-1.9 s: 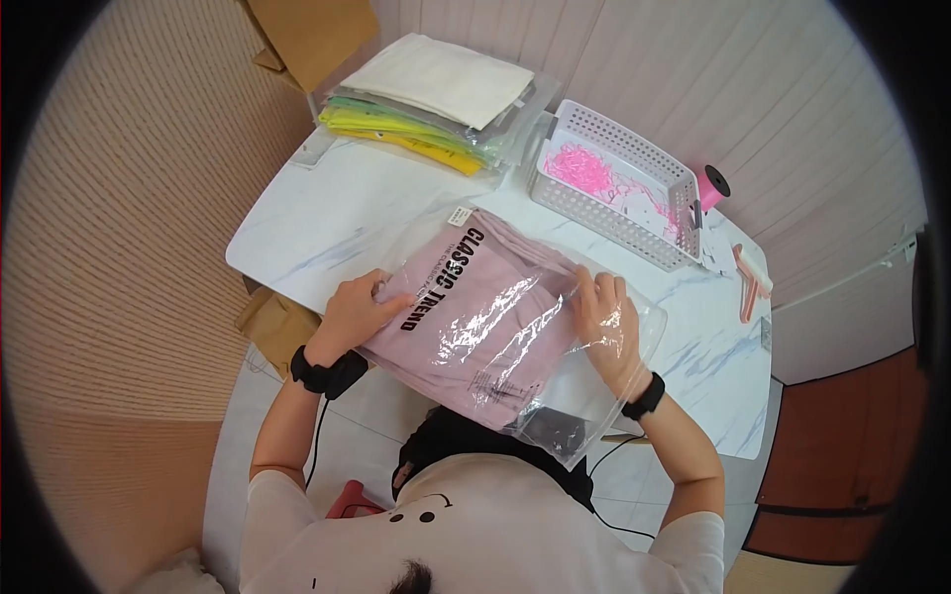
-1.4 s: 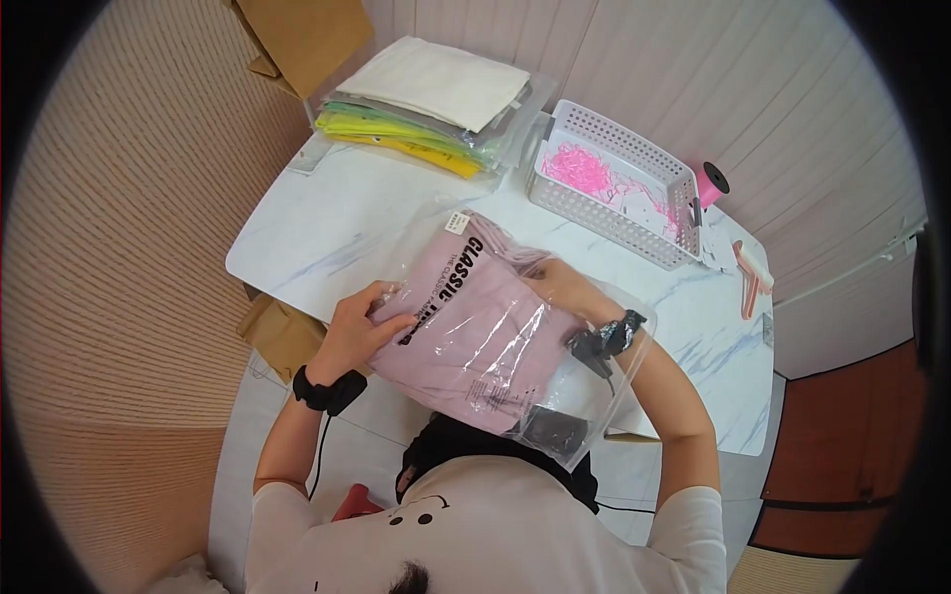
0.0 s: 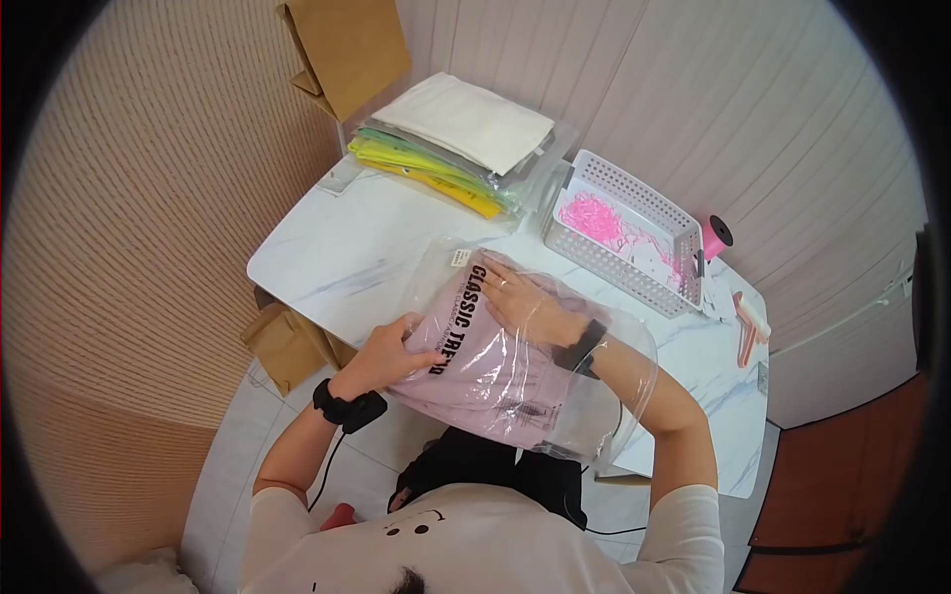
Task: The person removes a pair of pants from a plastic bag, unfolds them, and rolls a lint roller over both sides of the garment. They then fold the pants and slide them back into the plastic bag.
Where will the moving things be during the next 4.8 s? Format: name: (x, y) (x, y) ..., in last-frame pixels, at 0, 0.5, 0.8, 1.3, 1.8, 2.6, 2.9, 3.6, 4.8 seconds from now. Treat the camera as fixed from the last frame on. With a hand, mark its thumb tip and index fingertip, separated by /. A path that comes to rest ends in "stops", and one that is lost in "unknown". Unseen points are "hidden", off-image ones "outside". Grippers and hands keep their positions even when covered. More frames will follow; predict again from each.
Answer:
clear plastic zip bag: (517, 353) (508, 352) (489, 339) (489, 347) (493, 351) (496, 355) (494, 349) (486, 336) (517, 343)
folded pink pants: (487, 350) (478, 350) (462, 331) (475, 334) (479, 335) (479, 338) (483, 334) (476, 320) (496, 327)
left hand: (440, 359)/(429, 326) (420, 350)/(405, 312) (400, 302)/(379, 260) (578, 462)/(589, 387) (579, 404)/(599, 368) (584, 417)/(607, 378) (572, 407)/(590, 369) (562, 426)/(589, 389) (442, 291)/(421, 250)
right hand: (491, 308)/(478, 280) (491, 299)/(495, 262) (500, 316)/(505, 270) (512, 382)/(501, 332) (505, 391)/(480, 352) (501, 301)/(522, 263) (522, 412)/(508, 364) (524, 382)/(504, 340) (552, 313)/(563, 307)

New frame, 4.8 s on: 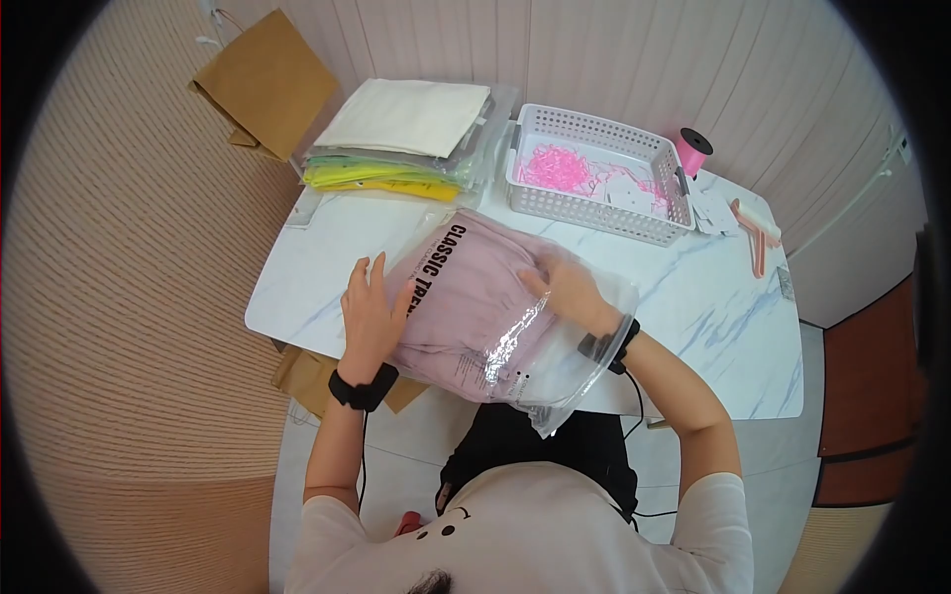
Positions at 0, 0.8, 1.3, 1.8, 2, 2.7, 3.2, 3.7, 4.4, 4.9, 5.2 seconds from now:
clear plastic zip bag: (499, 316) (497, 308) (509, 317) (508, 337) (504, 336) (512, 344) (511, 361) (514, 362) (528, 355) (523, 270) (468, 185)
folded pink pants: (473, 307) (467, 303) (484, 306) (489, 317) (480, 318) (490, 325) (492, 337) (495, 336) (514, 346) (485, 298) (448, 232)
left hand: (409, 288)/(379, 255) (422, 307)/(389, 271) (507, 439)/(516, 408) (538, 446)/(554, 442) (500, 468)/(511, 462) (526, 466)/(531, 482) (524, 466)/(521, 484) (503, 482)/(498, 499) (569, 296)/(578, 226) (528, 81)/(514, 84) (423, 13)/(410, 27)
right hand: (528, 277)/(540, 268) (532, 279)/(524, 259) (653, 322)/(654, 300) (631, 311)/(630, 298) (653, 310)/(650, 303) (586, 429)/(579, 443) (540, 481)/(537, 486) (614, 383)/(605, 391) (643, 272)/(637, 288) (622, 71)/(597, 70) (600, 245)/(604, 164)

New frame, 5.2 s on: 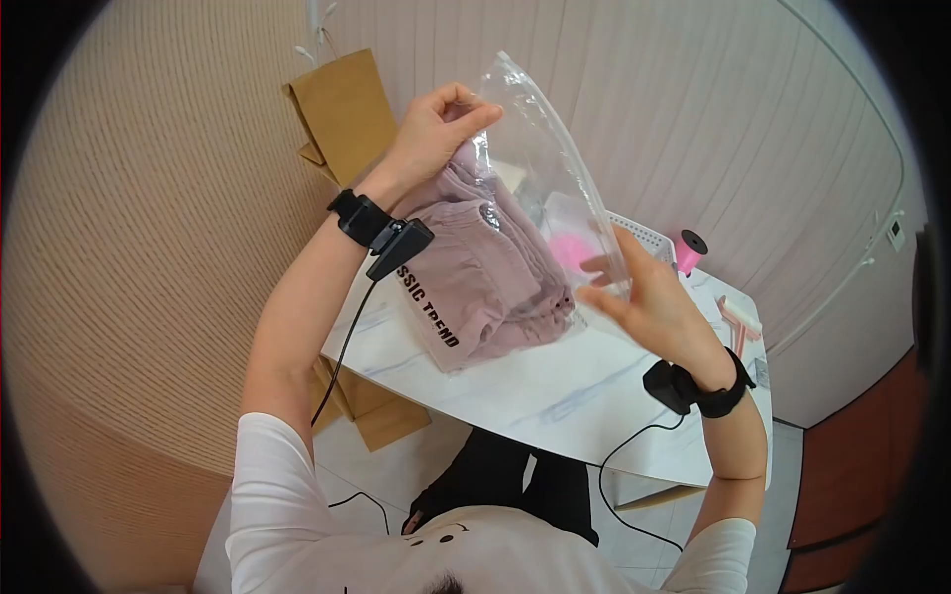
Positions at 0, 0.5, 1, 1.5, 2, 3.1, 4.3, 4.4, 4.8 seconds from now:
clear plastic zip bag: (498, 238) (531, 238) (454, 218) (449, 388) (455, 396) (484, 378) (474, 383) stops
folded pink pants: (478, 264) (521, 273) (454, 245) (441, 367) (445, 371) (471, 357) (457, 348) (458, 352) (457, 356)
left hand: (498, 110)/(486, 117) (469, 67)/(470, 76) (326, 189)/(324, 180) (410, 496)/(411, 495) (393, 460)/(392, 449) (511, 479)/(526, 451) (405, 394)/(407, 381) (400, 392)/(409, 381) (412, 394)/(417, 390)
right hand: (581, 284)/(594, 234) (670, 178)/(666, 188) (613, 214)/(608, 208) (581, 444)/(568, 438) (531, 361)/(542, 360) (564, 464)/(556, 466) (464, 393)/(439, 361) (463, 401)/(430, 381) (463, 442)/(424, 428)

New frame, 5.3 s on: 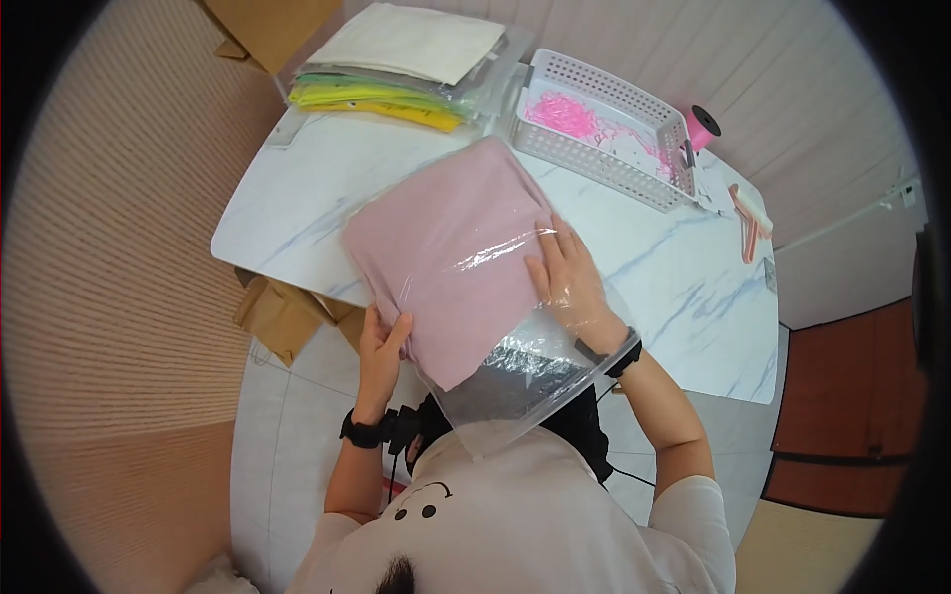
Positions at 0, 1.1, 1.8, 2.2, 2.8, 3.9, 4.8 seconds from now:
clear plastic zip bag: (478, 291) (492, 291) (499, 304) (502, 303) (508, 305) (497, 295) (488, 290)
folded pink pants: (452, 258) (460, 256) (472, 268) (479, 269) (485, 268) (478, 266) (462, 256)
left hand: (402, 311)/(400, 298) (405, 311)/(404, 310) (400, 316)/(401, 309) (427, 319)/(411, 298) (430, 322)/(415, 300) (451, 370)/(453, 351) (406, 316)/(413, 335)
right hand: (529, 264)/(539, 229) (539, 241)/(548, 218) (582, 292)/(576, 244) (585, 306)/(578, 272) (590, 314)/(589, 268) (534, 346)/(496, 312) (478, 364)/(451, 324)

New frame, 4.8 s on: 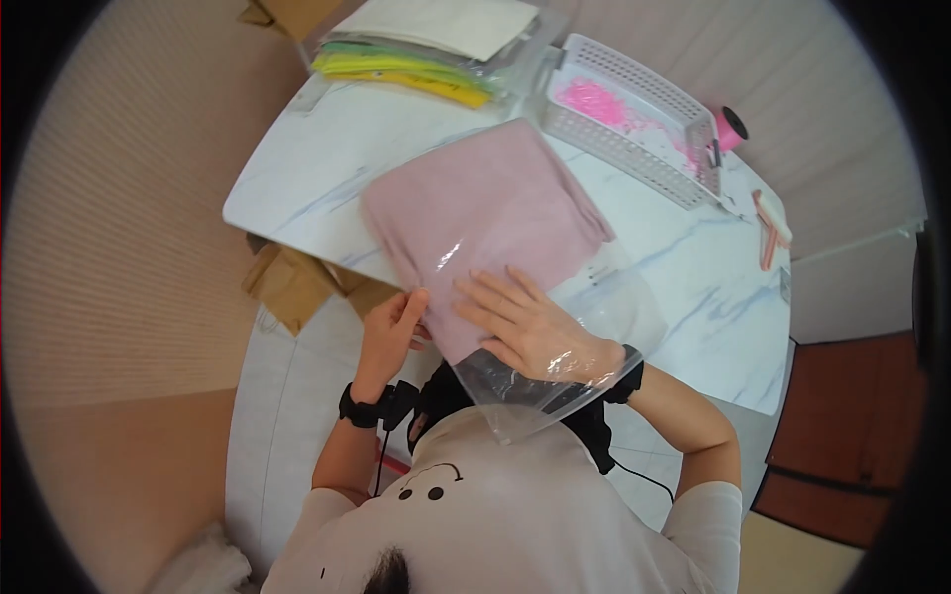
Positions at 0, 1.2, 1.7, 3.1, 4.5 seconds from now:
clear plastic zip bag: (508, 270) (496, 270) (501, 248) (512, 244) (505, 240)
folded pink pants: (484, 233) (473, 232) (479, 210) (495, 213) (492, 201)
left hand: (422, 291)/(427, 311) (428, 320)/(436, 329) (426, 297)/(445, 300) (467, 387)/(450, 416) (412, 302)/(465, 328)
right hand: (493, 346)/(468, 302) (523, 254)/(543, 200) (533, 279)/(536, 232) (474, 408)/(468, 411) (622, 260)/(629, 252)

